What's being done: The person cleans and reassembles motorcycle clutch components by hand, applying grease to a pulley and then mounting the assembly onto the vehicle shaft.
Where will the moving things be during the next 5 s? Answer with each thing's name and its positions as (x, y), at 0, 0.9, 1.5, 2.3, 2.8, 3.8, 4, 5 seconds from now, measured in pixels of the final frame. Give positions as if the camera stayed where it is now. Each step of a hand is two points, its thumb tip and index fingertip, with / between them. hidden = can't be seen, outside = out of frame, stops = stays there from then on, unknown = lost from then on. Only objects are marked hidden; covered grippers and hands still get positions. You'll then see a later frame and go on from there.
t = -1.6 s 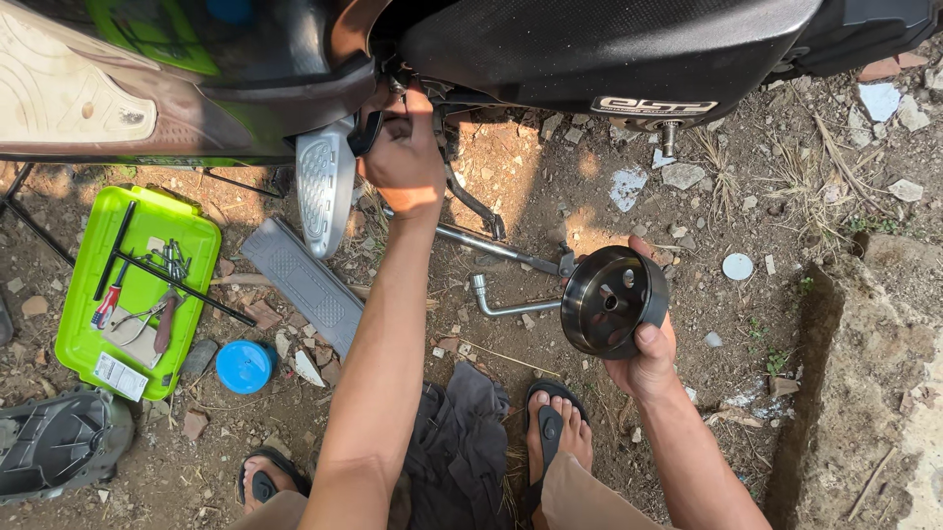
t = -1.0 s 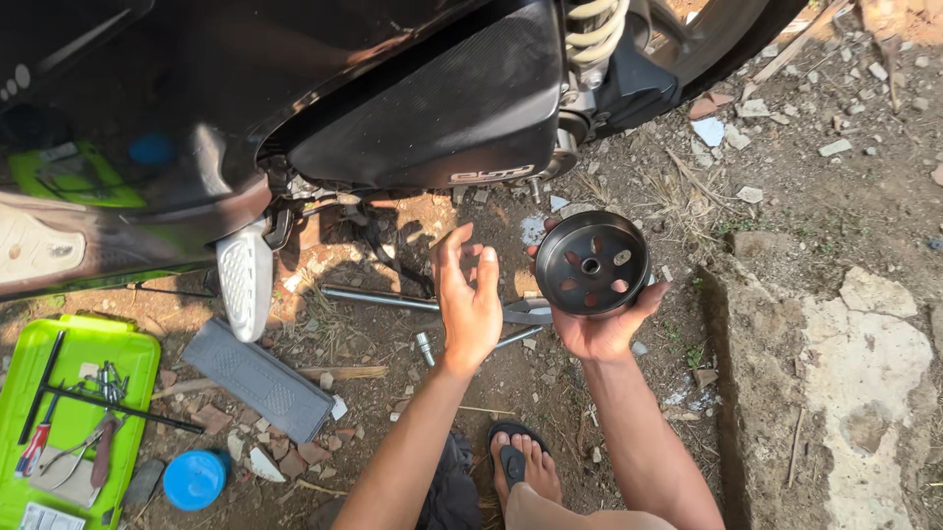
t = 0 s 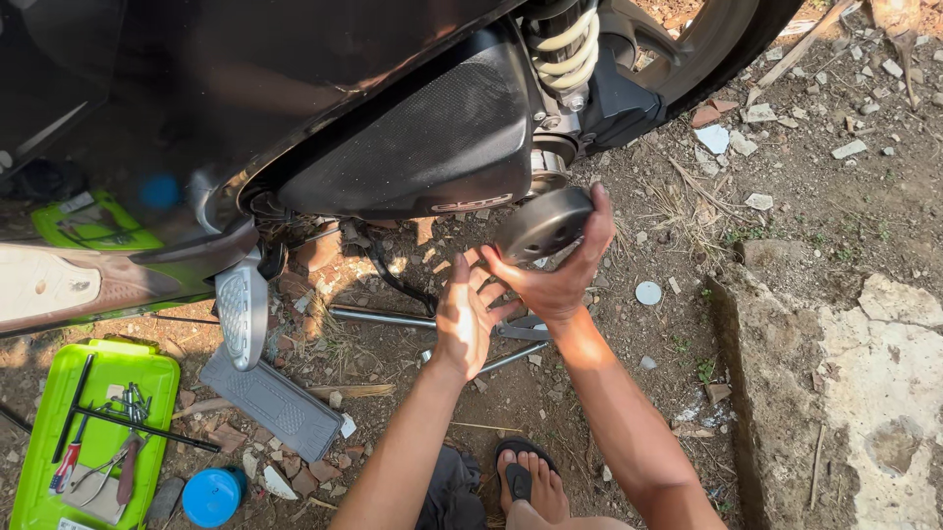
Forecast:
black metal clutch bell: (545, 225) (579, 280) (480, 330) (471, 340) (465, 344) (479, 340) (460, 324) (530, 265)
left hand: (456, 258)/(494, 244) (489, 282)/(518, 264) (457, 354)/(439, 289) (444, 361)/(432, 300) (439, 371)/(427, 303) (436, 351)/(460, 303) (415, 334)/(444, 300) (444, 267)/(472, 238)
right hand: (480, 252)/(588, 219) (531, 301)/(666, 266) (523, 273)/(517, 245) (529, 255)/(507, 223) (532, 258)/(541, 258) outside (547, 407)/(543, 365) (481, 292)/(582, 246)

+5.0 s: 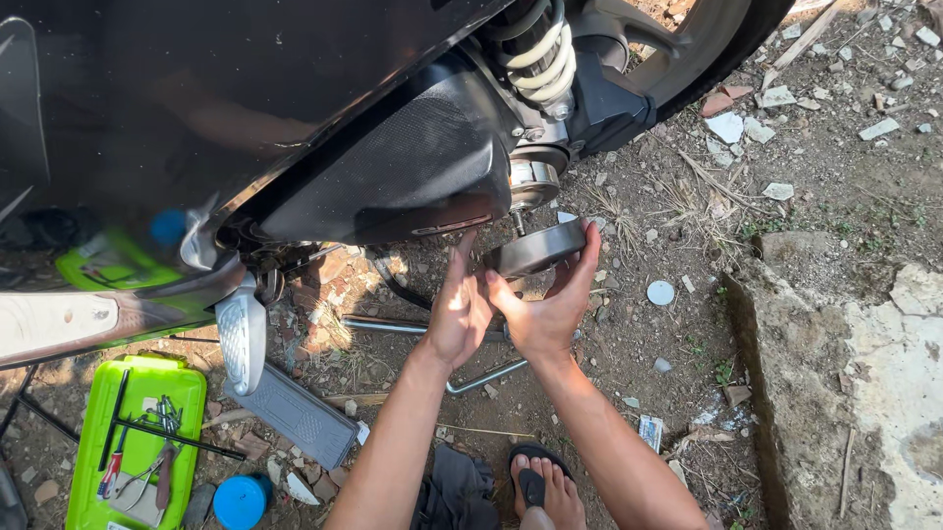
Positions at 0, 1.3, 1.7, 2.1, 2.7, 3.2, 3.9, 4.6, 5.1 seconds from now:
black metal clutch bell: (536, 249) (526, 208) (527, 207) (525, 210) (525, 209) (516, 209) (526, 213) (526, 211) (518, 203)
left hand: (451, 255)/(481, 226) (484, 250)/(461, 222) (497, 245)/(475, 226) (493, 233)/(470, 224) (406, 226)/(396, 212) (380, 255)/(389, 213) (399, 230)/(402, 200) (392, 227)/(394, 193) (390, 249)/(385, 217)
right hand: (489, 279)/(590, 227) (463, 242)/(571, 196) (470, 239)/(571, 200) (480, 238)/(566, 198) (636, 186)/(652, 161) (615, 164)/(644, 156) (631, 181)/(642, 168) (635, 185)/(639, 174) (612, 175)/(625, 173)

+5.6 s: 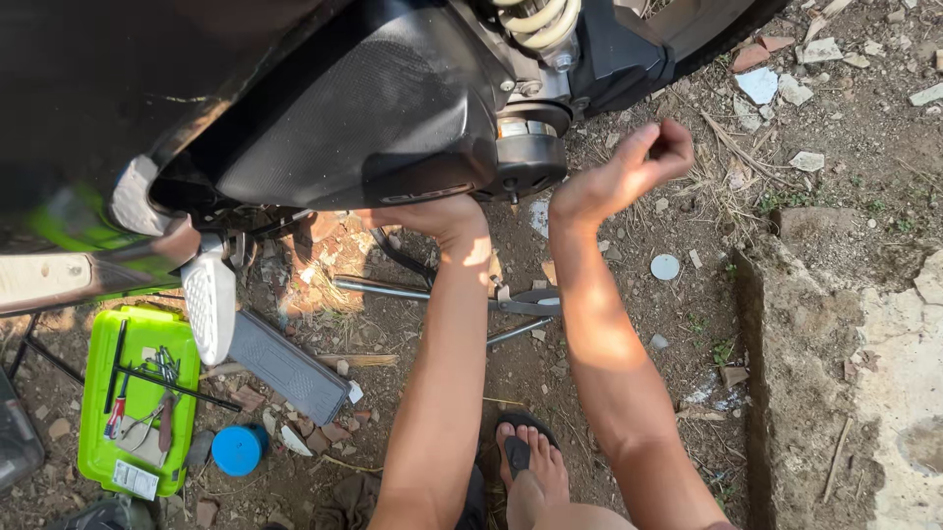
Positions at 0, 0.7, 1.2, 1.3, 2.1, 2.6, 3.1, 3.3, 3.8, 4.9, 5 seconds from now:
black metal clutch bell: (528, 162) (518, 142) (520, 161) (524, 161) (512, 167) (513, 172) (518, 190) (520, 184) (523, 172) (534, 140) (534, 140)
left hand: (374, 201)/(380, 157) (364, 202)/(383, 143) (381, 188)/(372, 152) (380, 185)/(363, 168) (449, 169)/(490, 170) (471, 188)/(497, 180) (468, 187)/(506, 191) (463, 185)/(504, 185) (466, 186)/(506, 180) (441, 148)/(395, 142) (391, 191)/(362, 169)
right hand: (652, 130)/(663, 123) (634, 112)/(640, 106) (641, 122)/(649, 111) (656, 146)/(663, 138) (457, 191)/(558, 141) (476, 186)/(563, 151) (473, 203)/(570, 180) (471, 201)/(574, 168) (477, 187)/(560, 153) (667, 133)/(672, 112) (675, 160)/(689, 142)

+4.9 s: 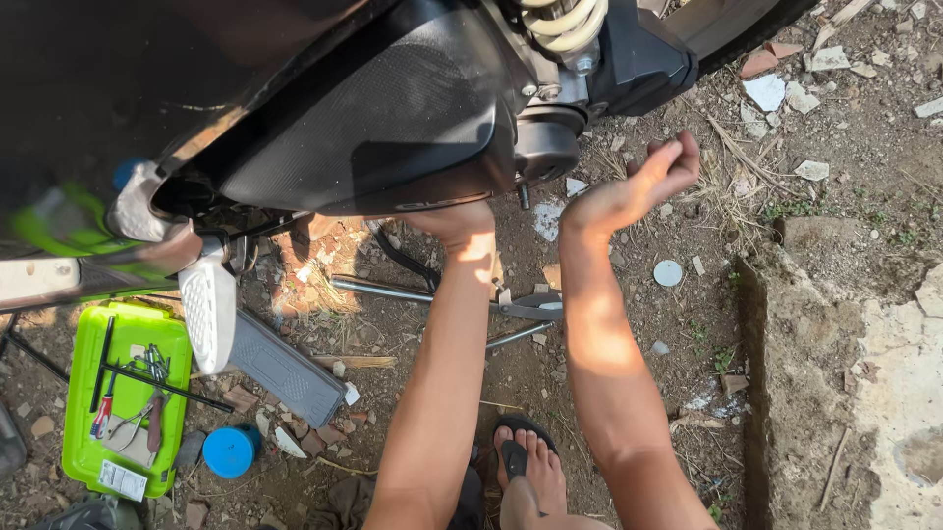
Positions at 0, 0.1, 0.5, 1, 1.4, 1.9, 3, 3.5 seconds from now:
left hand: (450, 159)/(401, 151) (399, 202)/(368, 178) (412, 174)/(386, 146) (391, 174)/(380, 150) (393, 248)/(394, 235) (400, 255)/(394, 245) (460, 180)/(447, 176) (459, 185)/(442, 172)
right hand: (678, 153)/(681, 132) (685, 180)/(697, 162) (668, 127)/(679, 103) (661, 137)/(674, 120) (459, 196)/(579, 155) (467, 187)/(597, 154) (707, 151)/(703, 124) (669, 163)/(679, 131)

